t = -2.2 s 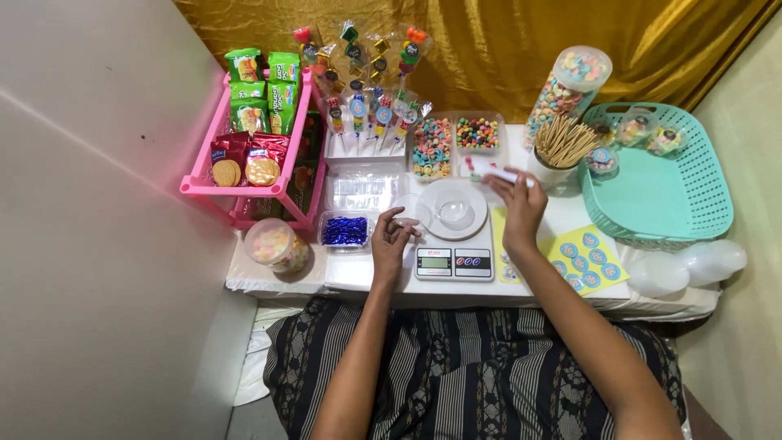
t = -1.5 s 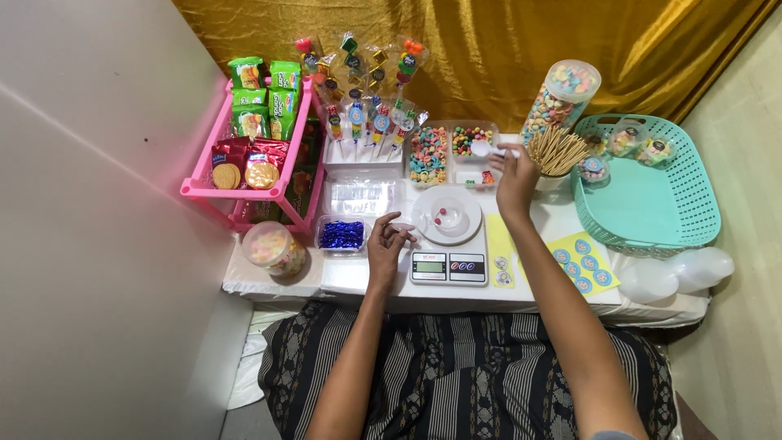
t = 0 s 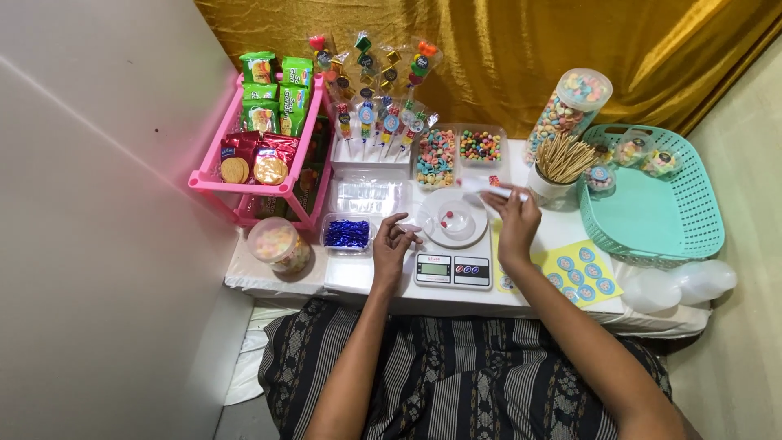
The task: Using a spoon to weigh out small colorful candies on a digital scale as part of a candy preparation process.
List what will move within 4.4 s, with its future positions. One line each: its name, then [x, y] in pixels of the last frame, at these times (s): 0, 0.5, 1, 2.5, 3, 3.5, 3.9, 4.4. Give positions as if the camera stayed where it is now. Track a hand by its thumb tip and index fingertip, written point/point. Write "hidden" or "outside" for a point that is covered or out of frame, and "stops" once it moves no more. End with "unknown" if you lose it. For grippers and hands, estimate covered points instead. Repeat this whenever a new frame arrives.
small white plastic spoon: [491, 189] [496, 151] [490, 149] [491, 152] [490, 155] [491, 189] [501, 160] [488, 135]
right hand: [517, 190]/[502, 185] [517, 152]/[502, 145] [512, 142]/[498, 142] [514, 152]/[505, 148] [520, 153]/[511, 151] [524, 185]/[510, 184] [526, 159]/[513, 155] [507, 129]/[499, 129]

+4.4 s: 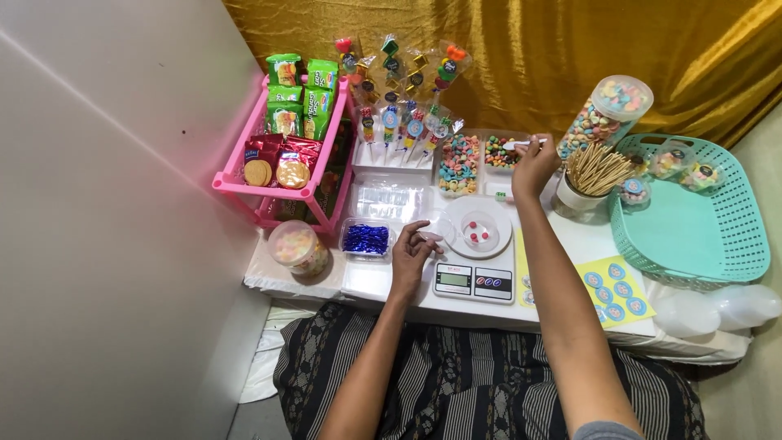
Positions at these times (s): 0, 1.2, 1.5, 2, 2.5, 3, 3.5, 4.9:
small white plastic spoon: [518, 144] [519, 148] [520, 148] [506, 228] [530, 143] [526, 146] [520, 154] [529, 162]
right hand: [538, 138]/[530, 138] [543, 156]/[535, 149] [548, 159]/[538, 152] [537, 235]/[520, 232] [539, 147]/[532, 140] [538, 151]/[527, 141] [544, 156]/[529, 148] [554, 161]/[537, 158]

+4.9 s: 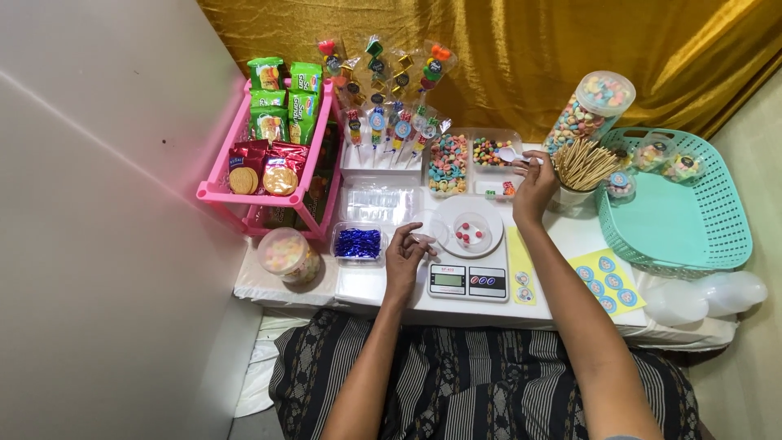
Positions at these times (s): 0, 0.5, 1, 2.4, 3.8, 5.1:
small white plastic spoon: [516, 158] [507, 149] [503, 149] [505, 150] [498, 229] [491, 231]
right hand: [541, 156]/[524, 153] [532, 144]/[514, 144] [519, 142]/[504, 145] [535, 154]/[524, 148] [536, 213]/[514, 220] [521, 215]/[501, 224]

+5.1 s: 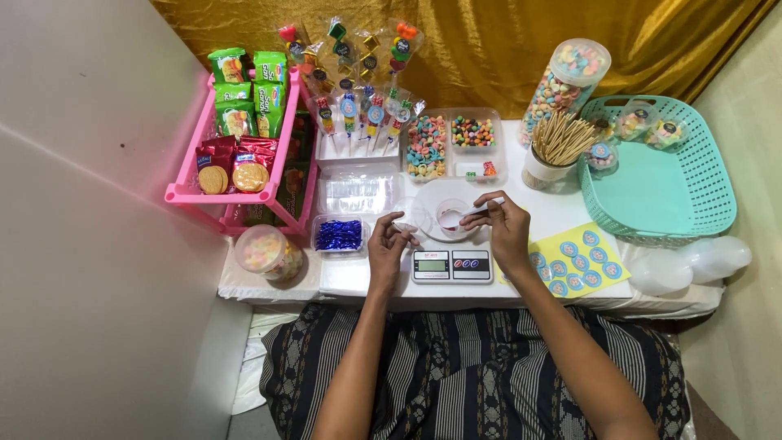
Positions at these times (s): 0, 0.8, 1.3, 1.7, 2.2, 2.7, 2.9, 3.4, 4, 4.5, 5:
small white plastic spoon: [468, 215] [479, 206] [483, 122] [473, 119] [481, 120] [483, 128] [486, 129] [475, 115] [482, 123] [477, 116] [473, 109]
right hand: [496, 196]/[478, 207] [516, 193]/[498, 197] [500, 125]/[488, 118] [485, 121]/[472, 115] [498, 117]/[484, 113] [515, 130]/[501, 125] [513, 130]/[499, 125] [490, 104]/[480, 109] [508, 120]/[495, 116] [494, 107]/[480, 109] [487, 96]/[474, 102]

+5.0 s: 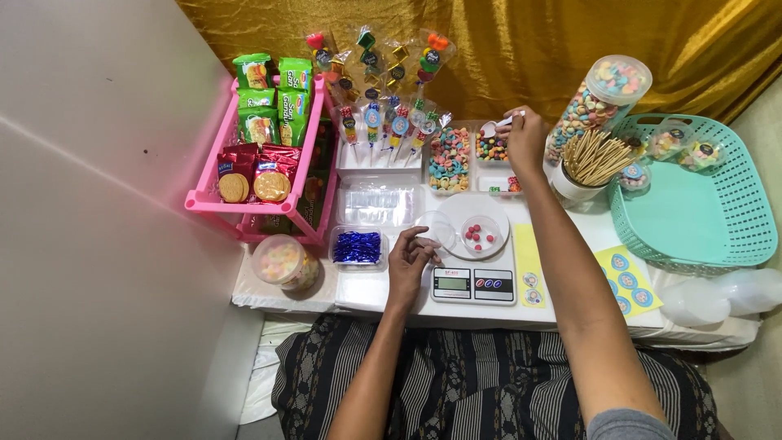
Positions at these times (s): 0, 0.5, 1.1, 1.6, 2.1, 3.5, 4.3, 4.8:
small white plastic spoon: [500, 125] [502, 135] [502, 136] [500, 135] [526, 218] [499, 238] [518, 179] [517, 136]
right hand: [515, 112]/[501, 117] [533, 133]/[517, 130] [538, 138]/[526, 133] [543, 140]/[533, 136] [572, 215]/[549, 213] [530, 225]/[506, 231] [533, 182]/[521, 179] [528, 136]/[518, 131]

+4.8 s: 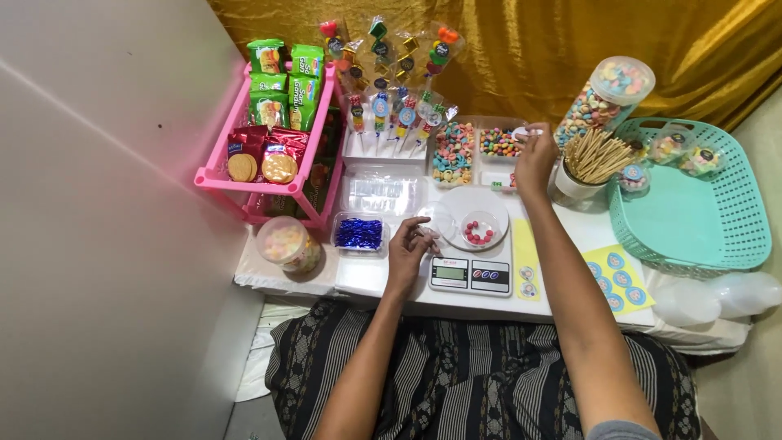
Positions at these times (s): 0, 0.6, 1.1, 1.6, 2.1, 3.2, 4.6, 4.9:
small white plastic spoon: [525, 133] [520, 142] [515, 136] [506, 127] [506, 130] [504, 130] [499, 250] [525, 228]
right hand: [536, 133]/[526, 128] [547, 142]/[538, 137] [546, 139]/[539, 134] [522, 118]/[513, 119] [537, 125]/[527, 123] [540, 133]/[536, 130] [527, 257]/[509, 249] [551, 230]/[534, 222]

